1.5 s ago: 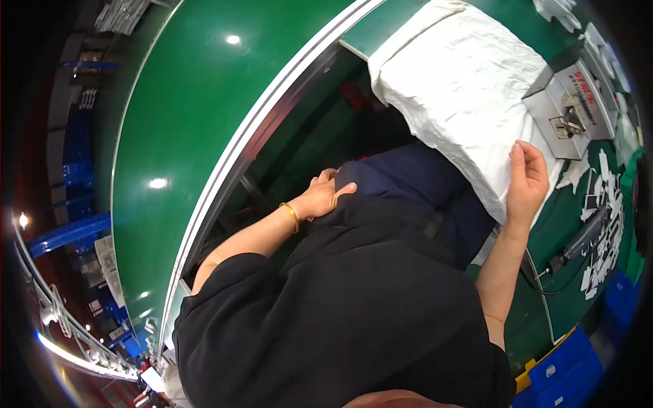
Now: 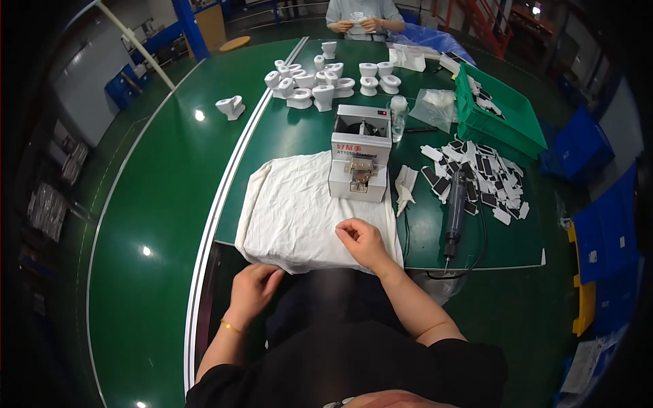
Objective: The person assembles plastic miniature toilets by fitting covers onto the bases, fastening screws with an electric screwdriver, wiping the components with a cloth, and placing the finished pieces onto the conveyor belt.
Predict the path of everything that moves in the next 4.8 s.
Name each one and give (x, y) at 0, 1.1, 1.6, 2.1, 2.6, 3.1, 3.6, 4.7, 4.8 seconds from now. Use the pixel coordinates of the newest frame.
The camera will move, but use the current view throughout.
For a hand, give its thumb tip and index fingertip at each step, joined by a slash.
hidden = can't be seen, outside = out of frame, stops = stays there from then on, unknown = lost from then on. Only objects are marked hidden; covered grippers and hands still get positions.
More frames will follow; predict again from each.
left hand: (280, 274)/(275, 273) (303, 193)/(310, 200) stops

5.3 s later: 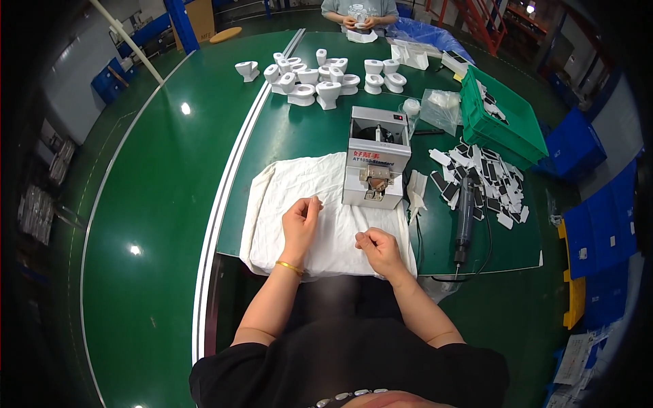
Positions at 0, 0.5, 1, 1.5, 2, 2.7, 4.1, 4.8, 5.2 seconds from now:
left hand: (316, 199)/(319, 206) (316, 199)/(320, 207) (315, 199)/(320, 206) (315, 200)/(318, 204) (314, 201)/(319, 208) (316, 201)/(320, 207) (332, 210)/(334, 208) (408, 287)/(406, 283) (415, 276)/(422, 261)
right hand: (357, 235)/(362, 247) (357, 236)/(361, 246) (357, 236)/(360, 245) (356, 235)/(360, 246) (355, 238)/(358, 247) (352, 238)/(358, 245) (387, 288)/(392, 292) (432, 308)/(430, 309) (425, 299)/(428, 301)

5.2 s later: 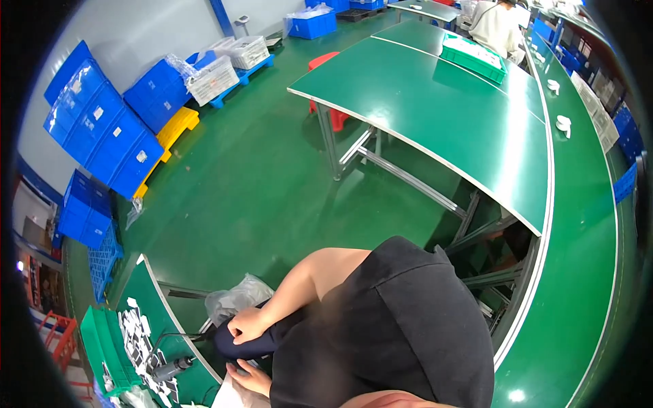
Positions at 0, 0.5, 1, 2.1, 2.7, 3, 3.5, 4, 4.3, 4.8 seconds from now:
electric screwdriver: (171, 368) (171, 368) (171, 368) (168, 361) (186, 390) (192, 394) (190, 399) stops
pile of black and white plastic covers: (141, 347) (141, 347) (141, 347) (141, 347) (141, 347) (141, 347) (150, 357) (149, 354) (155, 346) (159, 342)
left hand: (236, 360)/(225, 362) (268, 377)/(267, 377) (283, 380)/(283, 383) (357, 387)/(345, 393) (344, 397)/(336, 396) (300, 393)/(296, 392) outside (153, 363)/(142, 381) (148, 350)/(139, 367) (156, 338)/(144, 353)
right hand: (238, 343)/(238, 335) (240, 350)/(240, 343) (253, 373)/(241, 371) (175, 359)/(161, 346) (198, 388)/(178, 377) (204, 396)/(187, 386) (140, 341)/(127, 328) (155, 332)/(144, 326) (125, 329)/(123, 319) (139, 340)/(136, 333)

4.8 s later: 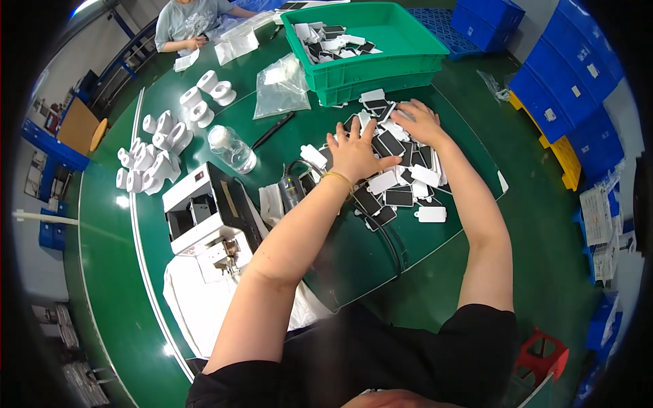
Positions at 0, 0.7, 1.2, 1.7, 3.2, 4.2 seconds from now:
electric screwdriver: (295, 199) (295, 199) (295, 199) (295, 199) (295, 199) (316, 221)
left hand: (398, 164)/(371, 122) (333, 118)/(297, 89) (345, 115)/(317, 87) (336, 104)/(312, 94) (345, 112)/(330, 111) (316, 244)/(325, 226)
right hand: (391, 118)/(397, 106) (362, 116)/(371, 102) (379, 42)/(376, 62) (374, 48)/(372, 67) (351, 80)/(357, 88) (324, 194)/(315, 183)

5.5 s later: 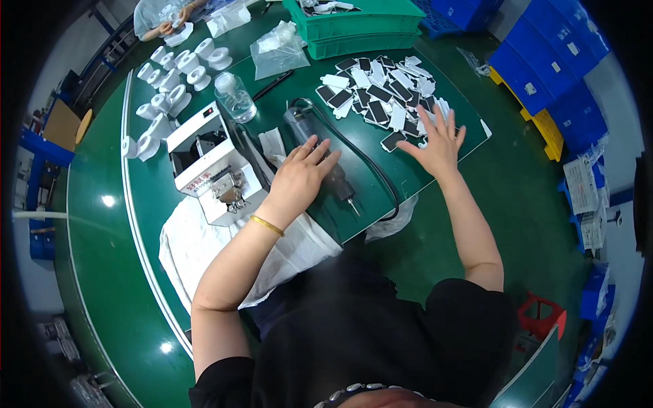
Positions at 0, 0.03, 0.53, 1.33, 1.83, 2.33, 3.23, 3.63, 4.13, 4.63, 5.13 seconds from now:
pile of black and white plastic covers: (386, 96) (385, 94) (378, 91) (330, 141) stops
left hand: (319, 170)/(333, 153) (319, 170)/(333, 153) (341, 172)/(345, 157) (265, 265)/(258, 250) (211, 265)/(186, 252) (212, 264)/(186, 251) (212, 260)/(188, 249) stops
right hand: (399, 143)/(412, 111) (403, 143)/(420, 111) (411, 124)/(419, 97) (277, 234)/(267, 221) (271, 257)/(255, 238) (276, 257)/(261, 237) (278, 243)/(266, 235) (278, 245)/(268, 234) (281, 244)/(273, 233) (283, 245)/(273, 235) (288, 248)/(277, 235)

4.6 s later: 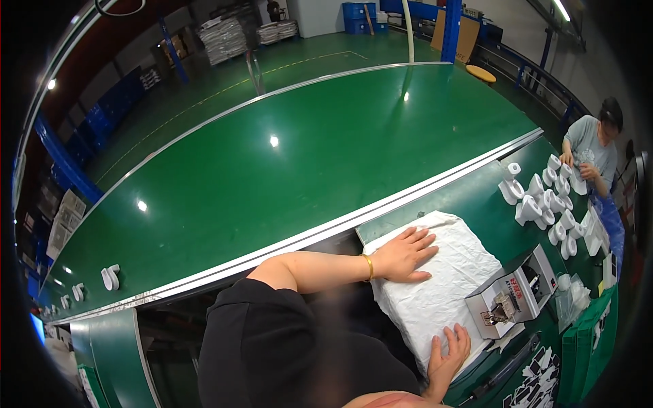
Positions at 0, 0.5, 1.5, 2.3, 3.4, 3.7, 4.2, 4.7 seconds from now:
white miniature toilet: (110, 276) (110, 276) (110, 276) (110, 276) (110, 276) (110, 276) (110, 276) (132, 258)
left hand: (428, 275)/(436, 246) (430, 279)/(439, 247) (423, 276)/(430, 241) (424, 276)/(431, 239) (422, 274)/(427, 237) (431, 279)/(433, 241) (256, 173)/(243, 156) (139, 256)/(127, 262)

